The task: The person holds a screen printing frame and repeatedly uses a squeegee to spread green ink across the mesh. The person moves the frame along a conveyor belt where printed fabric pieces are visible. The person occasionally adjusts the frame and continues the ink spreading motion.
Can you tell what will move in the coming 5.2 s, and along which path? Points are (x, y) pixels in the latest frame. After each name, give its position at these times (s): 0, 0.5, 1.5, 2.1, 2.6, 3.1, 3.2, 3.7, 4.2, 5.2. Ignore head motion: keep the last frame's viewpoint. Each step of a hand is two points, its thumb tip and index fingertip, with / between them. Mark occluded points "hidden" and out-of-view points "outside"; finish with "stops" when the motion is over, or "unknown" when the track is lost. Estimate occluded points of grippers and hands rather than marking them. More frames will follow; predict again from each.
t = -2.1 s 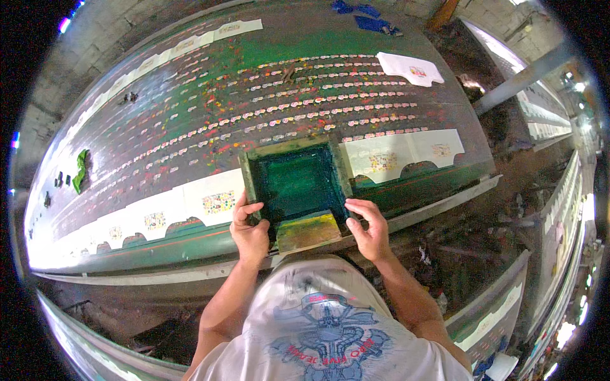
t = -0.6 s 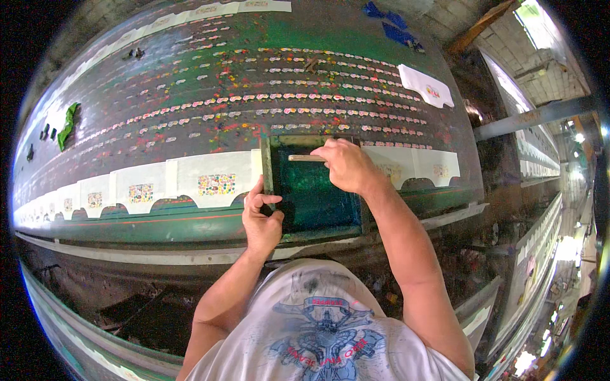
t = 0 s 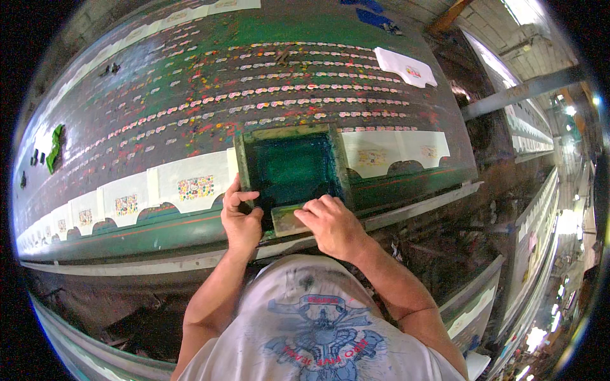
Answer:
wooden screen printing frame with green mesh: (293, 179) (328, 167) (366, 166) (375, 165) (376, 163) (374, 162) (379, 160) (425, 158) stops
wooden squeegee with yellow stains: (299, 218) (345, 213) (388, 201) (374, 144) (384, 200) (386, 202) (393, 200) (438, 187) (446, 185) (435, 141)
left hand: (257, 212)/(255, 197) (286, 205)/(289, 191) (337, 196)/(336, 181) (346, 194)/(347, 179) (346, 190)/(344, 169) (338, 197)/(343, 175) (345, 195)/(351, 176) (400, 183)/(405, 169) (402, 183)/(405, 170) (400, 175)/(400, 163)
right hand: (313, 226)/(299, 213) (374, 205)/(376, 191) (389, 210)/(382, 198) (387, 147)/(371, 139) (390, 208)/(380, 196) (412, 194)/(412, 180) (417, 194)/(417, 181) (452, 187)/(452, 176) (450, 200)/(449, 187) (438, 145)/(429, 139)

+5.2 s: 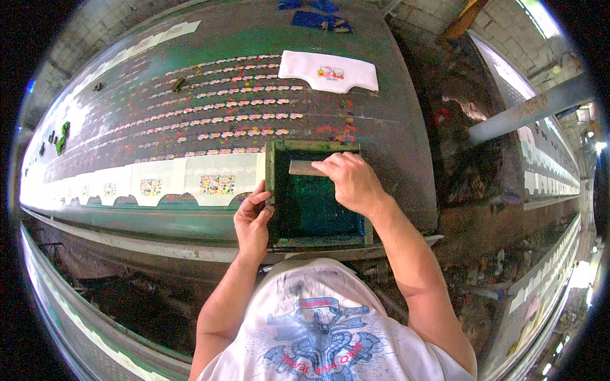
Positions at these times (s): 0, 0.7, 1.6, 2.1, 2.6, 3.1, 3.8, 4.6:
wooden screen printing frame with green mesh: (317, 193) (321, 187) (195, 176) (152, 194) (154, 195) (160, 196) (161, 195) (156, 194)
wooden squeegee with yellow stains: (315, 169) (317, 237) (187, 229) (144, 230) (147, 231) (147, 231) (137, 212) (147, 201)
left hand: (271, 210)/(269, 195) (280, 217)/(279, 190) (166, 208)/(162, 195) (135, 215)/(131, 205) (138, 216)/(134, 209) (139, 216)/(133, 211) (141, 216)/(138, 207) (139, 213)/(134, 197)
right hand: (334, 174)/(317, 165) (336, 248)/(335, 227) (241, 245)/(243, 219) (172, 247)/(176, 225) (175, 245)/(180, 225) (166, 245)/(164, 229) (140, 209)/(136, 206) (147, 197)/(145, 200)

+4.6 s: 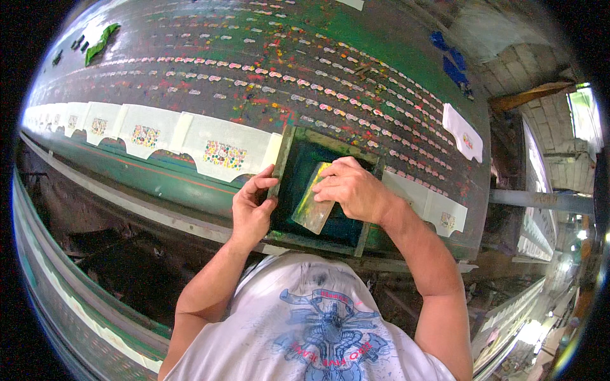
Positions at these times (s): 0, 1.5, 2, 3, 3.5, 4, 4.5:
wooden screen printing frame with green mesh: (324, 190) (444, 261) (437, 356) outside (427, 365) stops
wooden squeegee with yellow stains: (317, 198) (406, 276) (428, 349) (442, 377) (438, 348) (438, 350) (442, 355)
left hand: (272, 202)/(276, 182) (422, 251)/(438, 239) (450, 328)/(457, 333) (454, 377)/outside (441, 351)/(443, 354) stops
right hand: (328, 196)/(320, 198) (437, 331)/(448, 328) (406, 375)/(406, 375) outside (426, 357)/(416, 363) (424, 361)/(418, 366) (447, 352)/(445, 358)

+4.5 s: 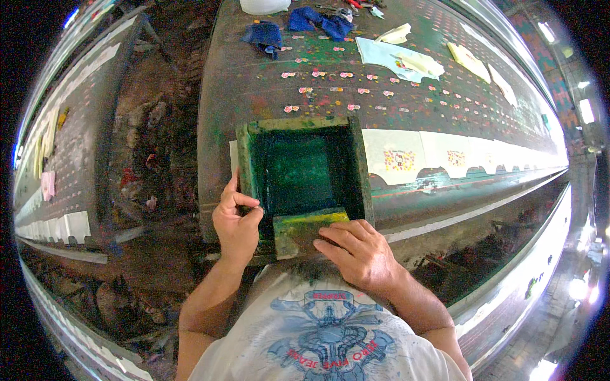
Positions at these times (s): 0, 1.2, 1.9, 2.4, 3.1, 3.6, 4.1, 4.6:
wooden screen printing frame with green mesh: (304, 181) (305, 183) (306, 182) (305, 182) (304, 179) (306, 177) (354, 170) (362, 170)
wooden squeegee with yellow stains: (311, 235) (320, 196) (323, 198) (304, 147) (309, 228) (312, 235) (359, 226) (367, 227)
left hand: (257, 208)/(253, 206) (252, 197)/(243, 168) (255, 197)/(240, 162) (254, 199)/(240, 165) (257, 205)/(247, 176) (248, 212)/(246, 191) (290, 204)/(289, 185) (298, 206)/(300, 187)
right hand: (333, 261)/(320, 242) (335, 192)/(317, 181) (324, 181)/(308, 175) (325, 150)/(305, 141) (319, 243)/(306, 221) (356, 237)/(356, 210) (399, 229)/(402, 199) (411, 234)/(411, 204)

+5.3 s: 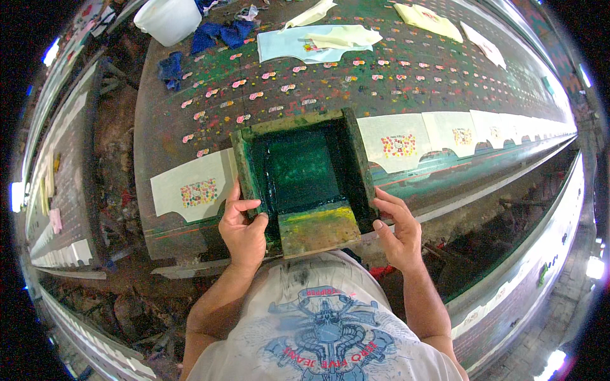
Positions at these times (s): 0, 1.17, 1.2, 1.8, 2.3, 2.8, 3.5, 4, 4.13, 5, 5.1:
wooden screen printing frame with green mesh: (303, 177) (307, 182) (306, 183) (302, 176) (304, 174) (331, 166) (404, 155) (393, 156) stops
wooden squeegee with yellow stains: (318, 230) (295, 159) (294, 166) (311, 224) (315, 227) (349, 218) (421, 198) (422, 196) (421, 190) (416, 195) (416, 199)
left hand: (263, 215)/(257, 204) (260, 211)/(254, 191) (259, 212)/(254, 191) (250, 209)/(245, 190) (261, 212)/(252, 187) (280, 208)/(277, 192) (355, 189)/(353, 173) (357, 189)/(357, 178) (358, 188)/(357, 175) (359, 189)/(355, 165) (361, 190)/(357, 164)
right hand: (375, 225)/(375, 202) (324, 161)/(304, 150) (323, 168)/(304, 156) (322, 238)/(309, 217) (325, 251)/(319, 226) (393, 222)/(393, 204) (454, 204)/(455, 190) (427, 211)/(420, 196) (433, 196)/(423, 183) (425, 207)/(412, 192) (424, 216)/(412, 198)

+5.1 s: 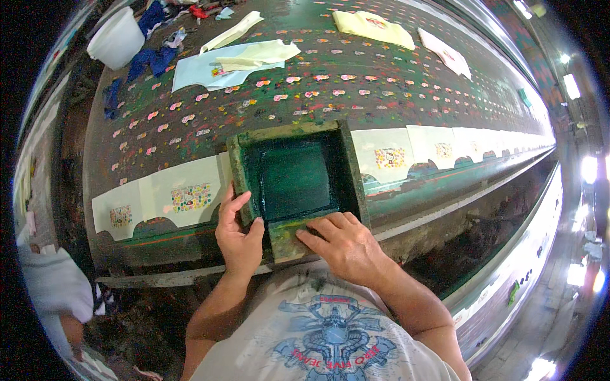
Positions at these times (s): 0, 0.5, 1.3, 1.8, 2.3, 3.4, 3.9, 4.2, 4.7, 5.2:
wooden screen printing frame with green mesh: (297, 187) (332, 176) (379, 168) (384, 169) (391, 170) (417, 163) (445, 156) (445, 157) (429, 158) (438, 159)
wooden squeegee with yellow stains: (303, 236) (348, 231) (410, 210) (410, 207) (398, 145) (432, 203) (459, 191) (460, 191) (459, 191) (445, 166)
left hand: (256, 221)/(249, 195) (282, 217)/(281, 198) (348, 201)/(346, 183) (351, 198)/(353, 188) (354, 194)/(350, 177) (373, 191)/(379, 173) (408, 181)/(412, 165) (406, 182)/(409, 165) (411, 182)/(415, 172) (414, 176)/(412, 159)
right hand: (320, 253)/(304, 234) (386, 230)/(388, 212) (431, 221)/(434, 206) (416, 211)/(407, 201) (409, 151)/(393, 140) (451, 204)/(451, 189) (474, 198)/(475, 185) (474, 197)/(476, 185) (473, 205)/(475, 193) (463, 166)/(454, 161)

